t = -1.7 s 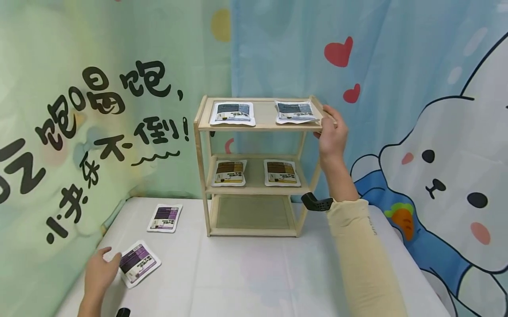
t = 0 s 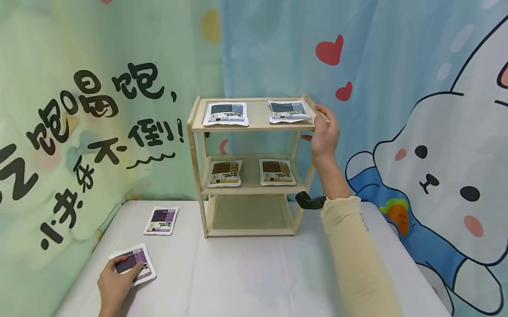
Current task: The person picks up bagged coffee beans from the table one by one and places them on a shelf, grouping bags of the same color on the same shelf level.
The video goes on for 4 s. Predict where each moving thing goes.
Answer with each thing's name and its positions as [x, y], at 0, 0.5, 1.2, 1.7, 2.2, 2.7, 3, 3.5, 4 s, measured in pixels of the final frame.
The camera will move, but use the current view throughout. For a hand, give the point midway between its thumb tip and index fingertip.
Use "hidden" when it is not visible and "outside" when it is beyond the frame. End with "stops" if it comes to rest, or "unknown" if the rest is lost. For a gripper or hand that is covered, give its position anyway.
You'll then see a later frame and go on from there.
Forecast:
purple and white coffee bag: [133, 266] [151, 255] [199, 248] [222, 240] [230, 227] [232, 215] stops
left hand: [157, 255] [175, 241] [212, 230] [237, 228] [246, 214] [248, 204] stops

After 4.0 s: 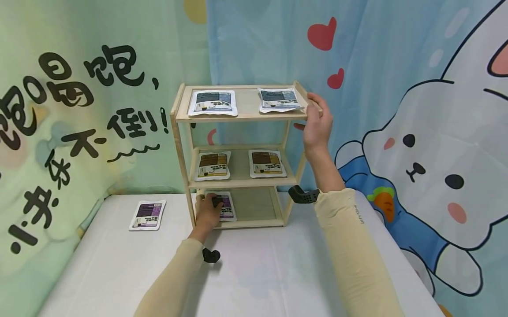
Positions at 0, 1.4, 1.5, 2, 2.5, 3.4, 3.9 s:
left hand: [238, 196] [225, 220] [218, 221] [185, 213] [165, 209] [172, 212] [172, 215]

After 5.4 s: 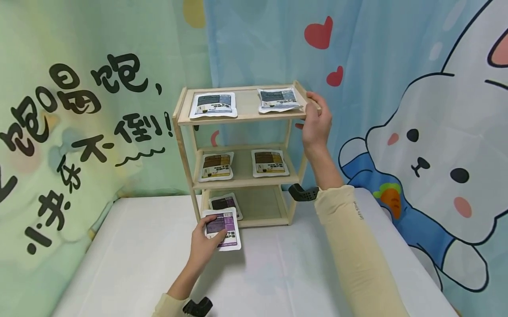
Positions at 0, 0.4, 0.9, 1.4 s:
purple and white coffee bag: [221, 229] [243, 214] [256, 206] [262, 203]
left hand: [241, 219] [260, 206] [272, 197] [278, 196]

